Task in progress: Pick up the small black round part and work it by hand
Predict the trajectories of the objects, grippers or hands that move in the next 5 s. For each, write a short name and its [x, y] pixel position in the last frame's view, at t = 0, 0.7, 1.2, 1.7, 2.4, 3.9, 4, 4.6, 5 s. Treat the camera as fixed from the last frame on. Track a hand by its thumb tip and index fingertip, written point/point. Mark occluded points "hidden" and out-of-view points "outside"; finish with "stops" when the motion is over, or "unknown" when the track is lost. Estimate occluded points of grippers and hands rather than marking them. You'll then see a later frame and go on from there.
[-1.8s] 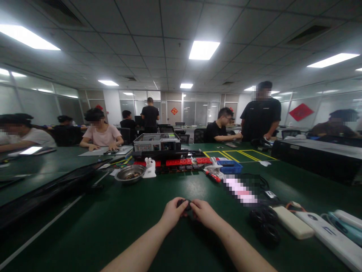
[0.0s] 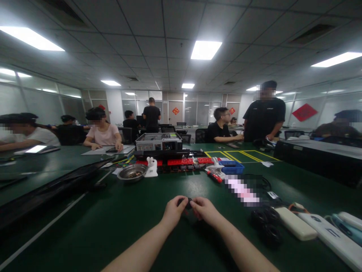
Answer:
right hand: [191, 202]/[190, 205] [191, 202]/[191, 206] [192, 197]/[191, 205] [190, 206]/[189, 197] [191, 204]/[189, 199] [190, 200]/[187, 201] [190, 201]/[186, 200] [191, 201]/[191, 201] [195, 193]/[192, 198]

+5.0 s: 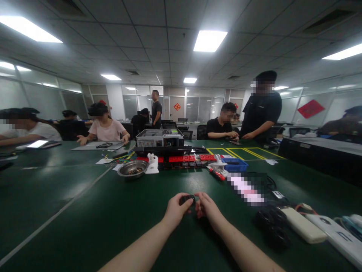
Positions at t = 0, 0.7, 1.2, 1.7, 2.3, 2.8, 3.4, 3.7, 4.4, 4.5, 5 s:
right hand: [198, 192]/[194, 196] [194, 201]/[193, 192] [194, 200]/[192, 198] [197, 194]/[196, 205] [195, 198]/[192, 195] [194, 198]/[194, 207] [196, 196]/[194, 205] [194, 201]/[191, 201] [195, 198]/[195, 206] [194, 200]/[193, 202] [196, 196]/[195, 202]

